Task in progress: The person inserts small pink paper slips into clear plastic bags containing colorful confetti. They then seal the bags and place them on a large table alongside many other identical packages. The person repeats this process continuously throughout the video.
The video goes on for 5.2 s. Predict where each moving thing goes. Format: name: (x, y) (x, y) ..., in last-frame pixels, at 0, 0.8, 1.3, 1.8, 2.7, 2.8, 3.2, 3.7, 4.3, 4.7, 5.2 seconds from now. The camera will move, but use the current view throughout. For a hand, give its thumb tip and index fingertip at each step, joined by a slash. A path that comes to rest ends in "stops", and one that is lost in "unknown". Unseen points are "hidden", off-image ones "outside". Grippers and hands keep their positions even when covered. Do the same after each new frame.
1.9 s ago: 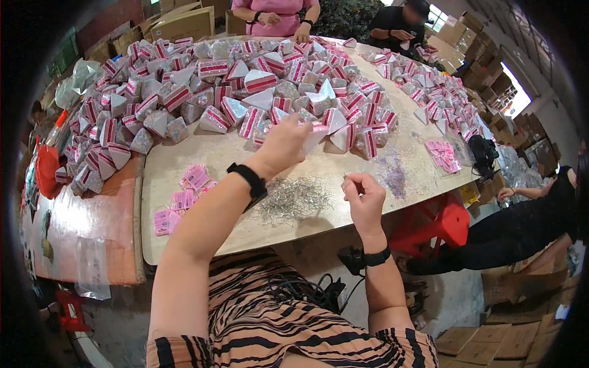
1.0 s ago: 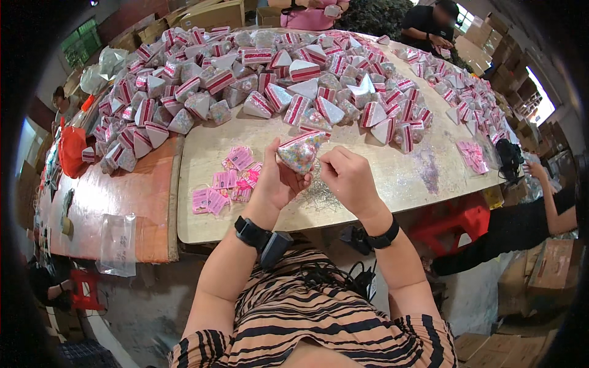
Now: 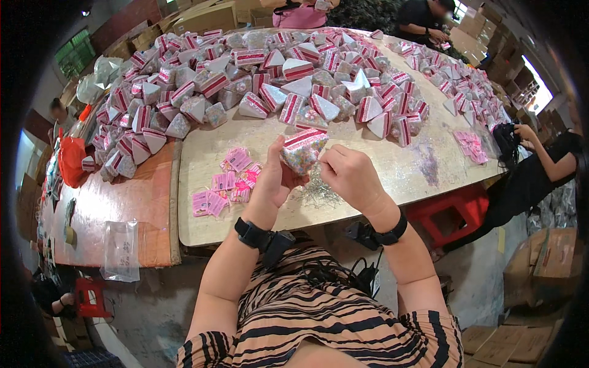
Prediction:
glittery cake-slice ornament: (304, 151) (306, 152) (303, 157) (315, 171) hidden hidden hidden hidden hidden hidden hidden
small pink paper tag: hidden (315, 183) (315, 185) (325, 207) hidden hidden hidden hidden hidden hidden hidden
thin silver string: hidden hidden hidden hidden hidden hidden hidden hidden (381, 205) (390, 202) (330, 181)
left hand: (277, 133)/(302, 145) (280, 132)/(303, 142) (278, 137)/(303, 144) (287, 166)/(303, 179) (316, 212)/(313, 195) (313, 211)/(310, 195) (308, 211)/(306, 196) (311, 214)/(309, 200) (371, 214)/(373, 209) (381, 211)/(379, 209) (327, 179)/(327, 184)
right hand: (327, 163)/(328, 163) (329, 166)/(329, 169) (321, 170)/(323, 161) (327, 169)/(318, 172) (368, 207)/(378, 185) (368, 205)/(380, 182) (379, 214)/(386, 196) (385, 213)/(384, 209) (385, 211)/(385, 207) (390, 211)/(390, 207) (336, 184)/(335, 181)

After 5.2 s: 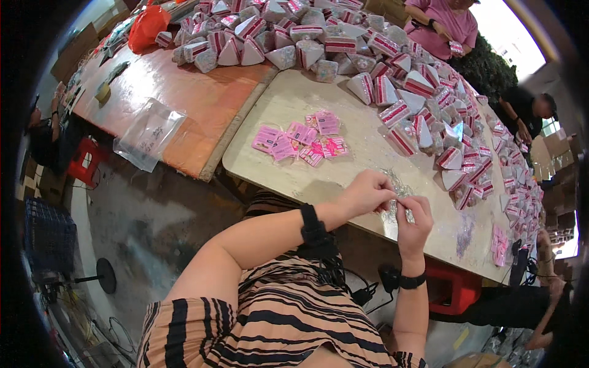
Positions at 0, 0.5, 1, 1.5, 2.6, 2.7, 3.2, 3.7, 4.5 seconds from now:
glittery cake-slice ornament: (402, 139) (402, 139) (402, 139) (402, 139) (402, 139) (402, 139) (402, 139) (402, 139) (403, 123)
small pink paper tag: (302, 133) (302, 133) (293, 136) (303, 137) (371, 166) (378, 165) (392, 159) (404, 155) hidden
thin silver string: (397, 198) (327, 140) (312, 139) (311, 130) (375, 138) (381, 138) (393, 151) (414, 157) (444, 189)
left hand: (395, 195)/(391, 199) (293, 163)/(291, 149) (289, 160)/(288, 145) (302, 125)/(297, 123) (373, 134)/(387, 128) (377, 135)/(387, 131) (388, 150)/(384, 152) (412, 154)/(406, 160) (404, 139)/(409, 132)
right hand: (399, 204)/(401, 201) (331, 140)/(333, 141) (315, 139)/(316, 137) (319, 136)/(318, 136) (377, 136)/(374, 140) (384, 139)/(381, 144) (398, 156)/(401, 156) (412, 168)/(419, 167) (442, 193)/(446, 193)

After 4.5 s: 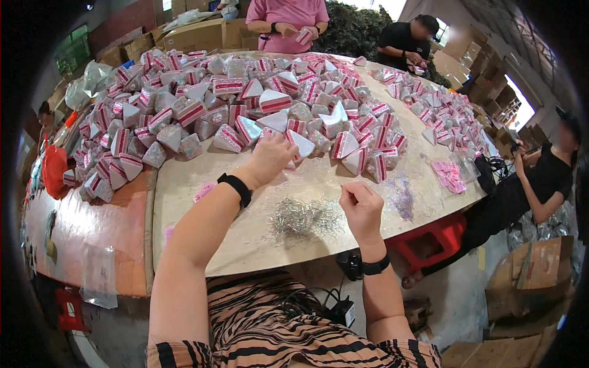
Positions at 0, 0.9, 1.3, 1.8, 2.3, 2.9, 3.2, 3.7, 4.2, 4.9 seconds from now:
glittery cake-slice ornament: (280, 147) (239, 167) (238, 168) (238, 168) (234, 167) (235, 165) (234, 167) (240, 167) (241, 168) (214, 183)
thin silver string: (342, 187) (253, 176) (251, 176) (254, 178) hidden hidden hidden (259, 172) (260, 178) hidden
left hand: (290, 161)/(290, 151) (224, 160)/(238, 168) (222, 163)/(234, 171) (223, 162)/(235, 168) (229, 161)/(226, 167) (231, 159)/(223, 164) (229, 159)/(234, 159) (237, 159)/(236, 164) (231, 161)/(235, 165) (205, 180)/(214, 179)
right hand: (343, 190)/(346, 189) (256, 181)/(259, 178) (252, 181)/(259, 181) (257, 181)/(262, 179) (258, 183)/(263, 182) (260, 178)/(264, 177) (261, 180)/(264, 178) (264, 178)/(268, 174) (266, 176)/(267, 178) (228, 209)/(226, 154)

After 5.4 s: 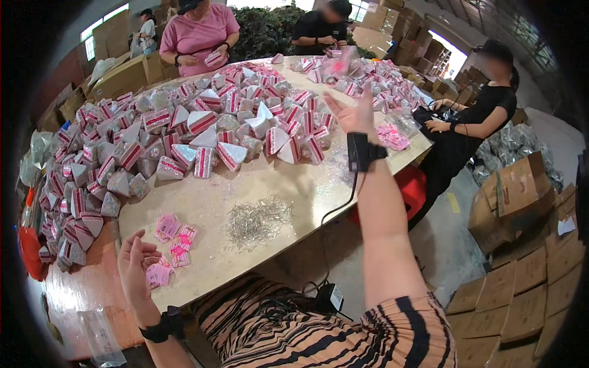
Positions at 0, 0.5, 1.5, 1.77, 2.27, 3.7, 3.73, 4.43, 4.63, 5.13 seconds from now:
small pink paper tag: hidden hidden hidden hidden (162, 270) (168, 262) (168, 261) (157, 259) (165, 257) (175, 253)
thin silver string: hidden hidden hidden (293, 207) (239, 244) (194, 261) (195, 260) (192, 249) (190, 229) (183, 228)
left hand: (137, 236)/(145, 229) (170, 249)/(167, 243) (179, 260)/(173, 256) (177, 270)/(166, 262) (172, 281)/(156, 266) (166, 271)/(168, 255) (166, 271)/(169, 255) (158, 264)/(152, 257) (161, 259)/(160, 252) (171, 256)/(169, 247)
right hand: (352, 92)/(335, 98) (302, 199)/(301, 196) (313, 231)/(311, 228) (296, 210)/(296, 208) (242, 242)/(241, 240) (198, 263)/(199, 262) (199, 262)/(200, 262) (197, 249)/(198, 247) (194, 231)/(193, 228) (186, 227)/(183, 227)

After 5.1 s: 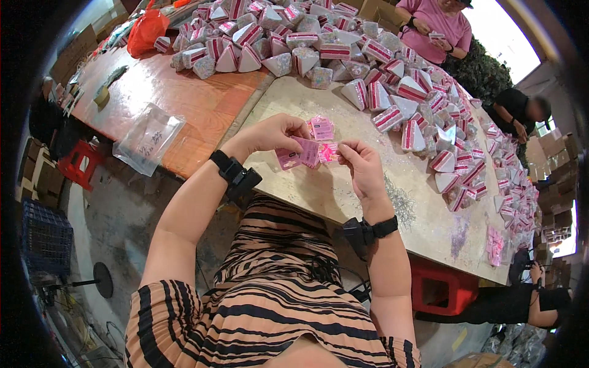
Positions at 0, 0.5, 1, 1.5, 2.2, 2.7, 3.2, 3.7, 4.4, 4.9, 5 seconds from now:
glittery cake-slice ornament: (412, 137) (412, 137) (412, 137) (412, 137) (412, 137) (414, 142) (416, 127) (378, 135) stops
small pink paper tag: (306, 152) (335, 152) (344, 159) (371, 178) (429, 184) hidden hidden hidden hidden hidden hidden
thin silver string: (336, 144) (355, 140) (362, 150) (384, 162) (405, 177) (429, 186) (416, 169) (399, 149) stops
left hand: (301, 150)/(307, 143) (346, 133)/(344, 128) (356, 147)/(351, 144) (379, 157)/(380, 152) (399, 174)/(395, 177) (400, 151)/(420, 134) (417, 136)/(414, 121) (370, 110)/(381, 127) (364, 111)/(377, 130) (364, 112)/(371, 127) (366, 111)/(372, 125)
right hand: (341, 146)/(337, 143) (358, 143)/(357, 141) (371, 151)/(369, 151) (386, 163)/(382, 165) (406, 188)/(410, 185) (426, 191)/(432, 190) (433, 189)/(435, 188) (400, 155)/(405, 155) stops

